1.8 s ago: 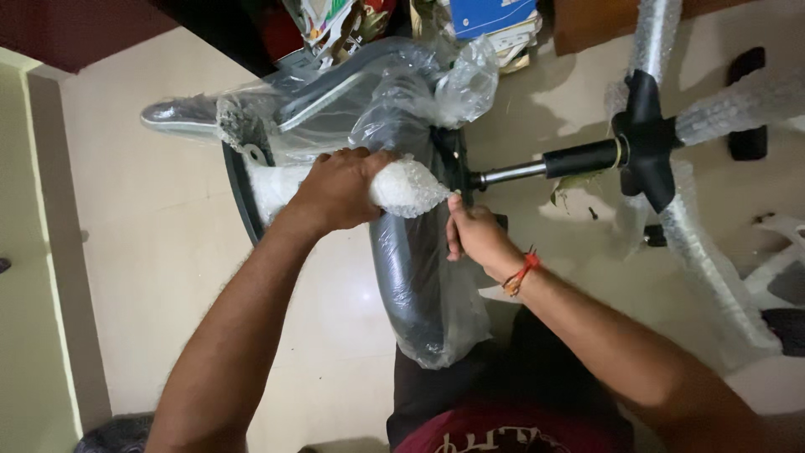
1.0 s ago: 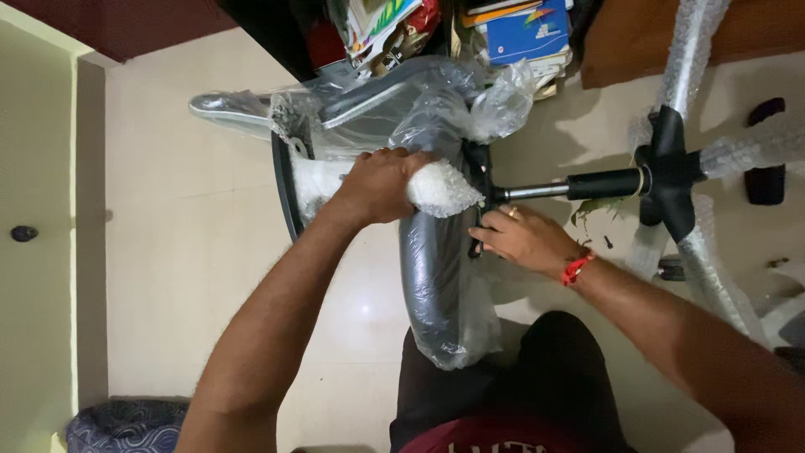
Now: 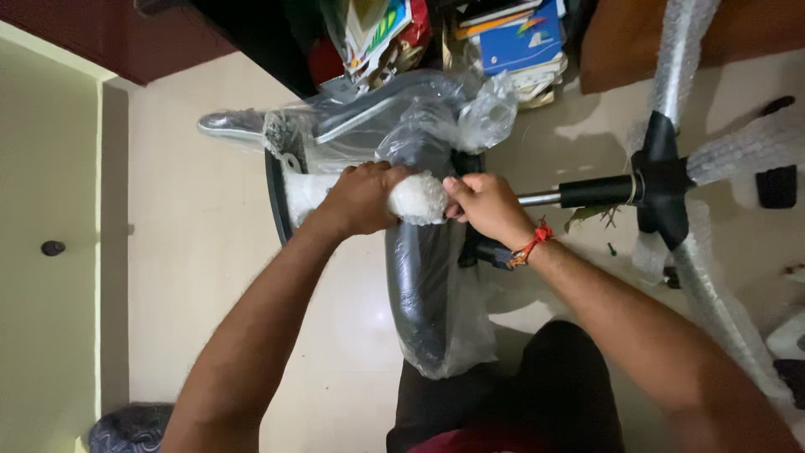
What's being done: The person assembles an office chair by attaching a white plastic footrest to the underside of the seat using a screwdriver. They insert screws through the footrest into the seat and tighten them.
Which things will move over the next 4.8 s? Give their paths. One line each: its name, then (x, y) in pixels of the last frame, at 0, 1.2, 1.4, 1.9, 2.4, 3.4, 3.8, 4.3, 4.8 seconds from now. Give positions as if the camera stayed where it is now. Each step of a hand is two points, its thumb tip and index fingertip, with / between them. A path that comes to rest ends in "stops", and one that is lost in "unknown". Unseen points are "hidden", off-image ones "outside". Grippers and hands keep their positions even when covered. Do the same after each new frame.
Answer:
black Allen key: hidden hidden hidden hidden hidden (468, 230) (472, 230) (469, 199) (467, 204)
left hand: (394, 222)/(415, 169) (381, 219)/(383, 153) (350, 212)/(351, 155) (345, 214)/(357, 171) stops
right hand: (449, 178)/(451, 200) (454, 167)/(450, 164) (456, 168)/(449, 161) (452, 168)/(450, 162) (456, 170)/(453, 170) (473, 268)/(463, 253) (469, 250)/(468, 232) (477, 203)/(465, 191) (465, 210)/(462, 202)

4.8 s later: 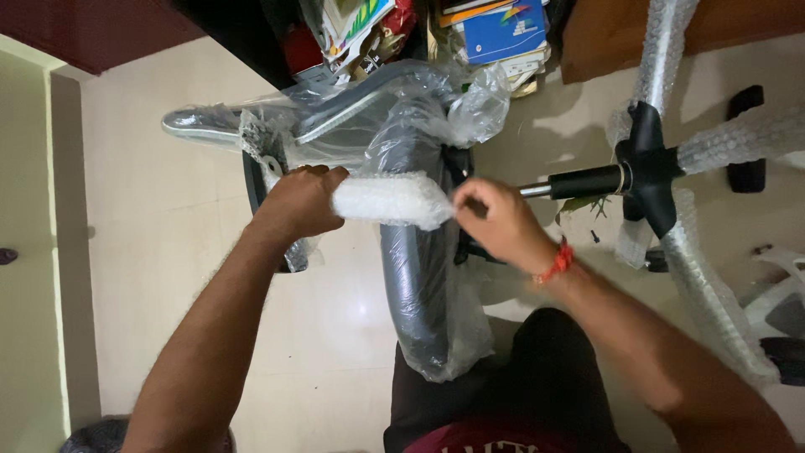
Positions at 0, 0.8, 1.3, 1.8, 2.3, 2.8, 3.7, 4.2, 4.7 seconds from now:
black Allen key: (460, 205) (467, 216) (463, 191) (454, 221) (451, 182) (456, 174) (460, 169) stops
left hand: (333, 218)/(343, 175) (334, 218)/(343, 177) (334, 217)/(344, 178) (334, 214)/(343, 175) (335, 212)/(344, 175) (334, 219)/(344, 177) (321, 211)/(324, 186) (319, 207)/(322, 174) (347, 236)/(331, 218)
right hand: (459, 211)/(456, 203) (468, 225)/(469, 213) (477, 197)/(466, 191) (455, 230)/(446, 230) (450, 179)/(456, 178) (458, 173)/(457, 170) (464, 182)/(457, 169) (450, 180)/(447, 170) (448, 184)/(449, 169)

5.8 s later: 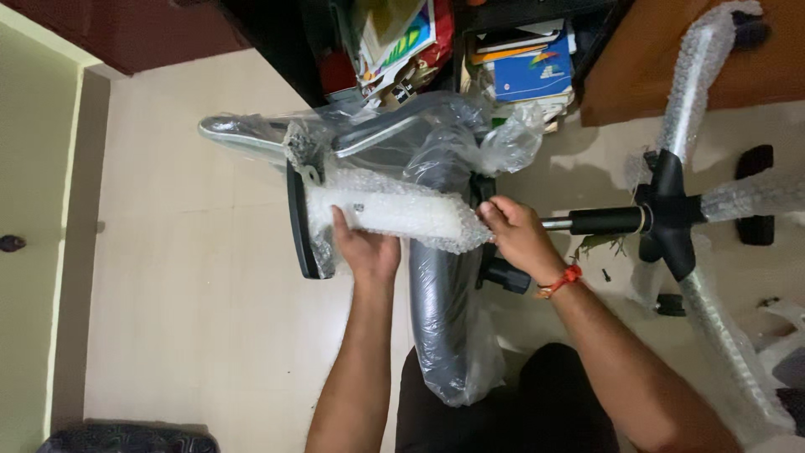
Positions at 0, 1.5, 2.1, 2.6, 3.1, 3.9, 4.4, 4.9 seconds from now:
white bubble-wrapped chair armrest with black pad: (371, 211) (371, 213) (370, 213) (371, 212) (370, 215) (364, 213) (373, 205) (356, 220)
black Allen key: (483, 211) (480, 227) (484, 254) (482, 244) (472, 226) (545, 191) stops
left hand: (335, 208)/(357, 187) (336, 203)/(355, 180) (338, 203)/(355, 179) (337, 201)/(356, 178) (336, 203)/(352, 179) (331, 203)/(348, 178) (334, 197)/(352, 175) (309, 206)/(330, 188)
right hand: (485, 205)/(485, 214) (495, 226)/(490, 217) (504, 282)/(496, 278) (494, 251)/(498, 243) (476, 226)/(474, 220) (543, 259)/(540, 255) (548, 242)/(553, 231) (538, 209)/(542, 200)

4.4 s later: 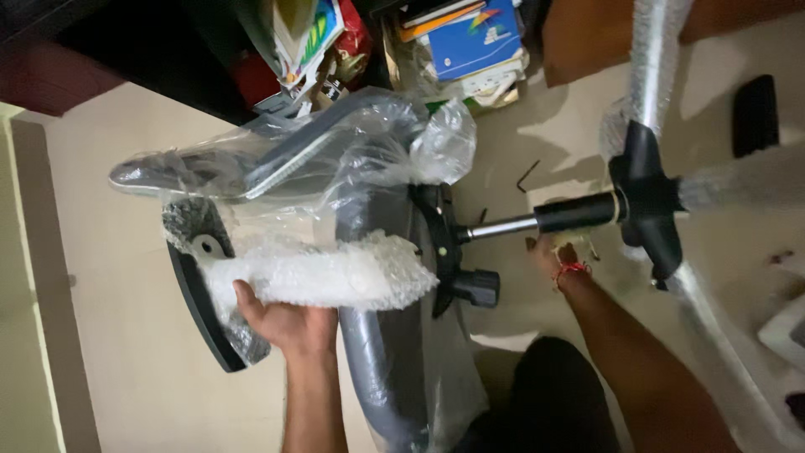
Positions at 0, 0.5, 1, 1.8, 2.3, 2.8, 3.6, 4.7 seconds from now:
white bubble-wrapped chair armrest with black pad: (289, 277) (283, 287) (275, 290) (267, 306) (269, 302) (265, 303) (275, 302) (291, 301)
black Allen key: (526, 176) (526, 176) (518, 186) (538, 276) (518, 300) (419, 314) (420, 303) (460, 286)
left hand: (232, 288)/(260, 244) (218, 290)/(246, 256) (204, 284)/(226, 259) (212, 302)/(231, 272) (220, 301)/(238, 275) (212, 304)/(230, 267) (218, 317)/(245, 275) (348, 331)/(351, 263)
right hand: (529, 239)/(534, 225) (515, 199)/(519, 187) (515, 214)/(517, 204) (539, 280)/(538, 275) (516, 302)/(508, 294) (405, 297)/(407, 293) (409, 293)/(412, 286) (452, 290)/(448, 284)

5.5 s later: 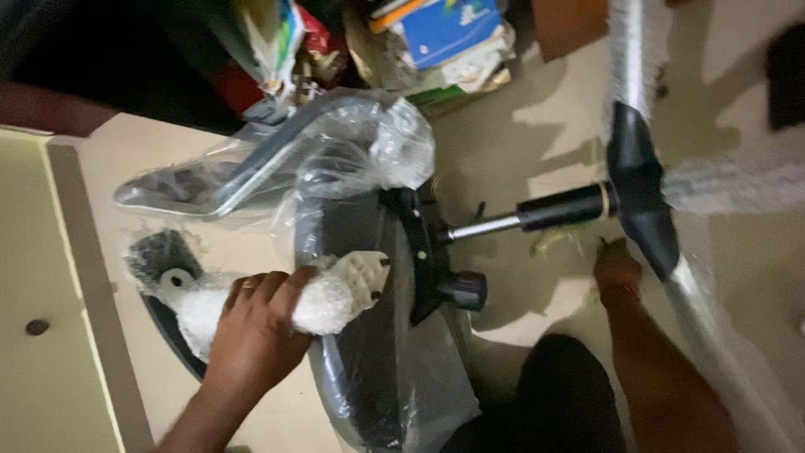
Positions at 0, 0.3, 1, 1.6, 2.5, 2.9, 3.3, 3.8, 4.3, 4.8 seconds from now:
white bubble-wrapped chair armrest with black pad: (252, 308) (250, 308) (250, 310) (251, 306) (262, 308) (254, 309) (244, 300) (240, 295) (251, 298) (254, 299)
small black screw: (604, 242) (574, 255) (466, 302) (369, 282) (364, 267) stops
right hand: (601, 238)/(614, 248) (595, 247)/(606, 255) (465, 309)/(468, 294) (381, 292)/(383, 278) (385, 273)/(368, 265) (372, 268)/(372, 262) (385, 269)/(372, 263) (385, 277)/(371, 271) (365, 272)/(368, 263) (364, 276)/(373, 272)

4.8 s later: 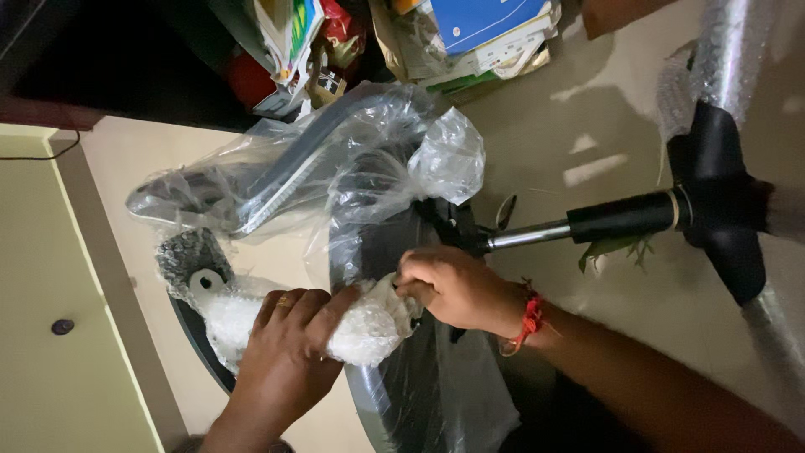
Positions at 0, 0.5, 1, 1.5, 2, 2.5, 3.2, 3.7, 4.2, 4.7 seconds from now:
white bubble-wrapped chair armrest with black pad: (287, 322) (283, 328) (279, 332) (276, 325) (279, 336) stops
small black screw: (398, 282) (401, 282) (398, 282) (462, 317) (459, 290) (443, 281) (427, 286) stops
left hand: (339, 351)/(351, 286) (339, 351)/(353, 284) (335, 356)/(356, 281) (341, 347)/(371, 272) (344, 349)/(357, 285) (337, 355)/(351, 294) stops
right hand: (403, 290)/(413, 286) (411, 290)/(401, 277) (404, 288)/(405, 277) (473, 321)/(468, 312) (477, 294)/(470, 289) (455, 273)/(442, 273) (436, 291)/(428, 281) (429, 294)/(427, 278) (435, 290)/(432, 278) (437, 290)/(428, 279)

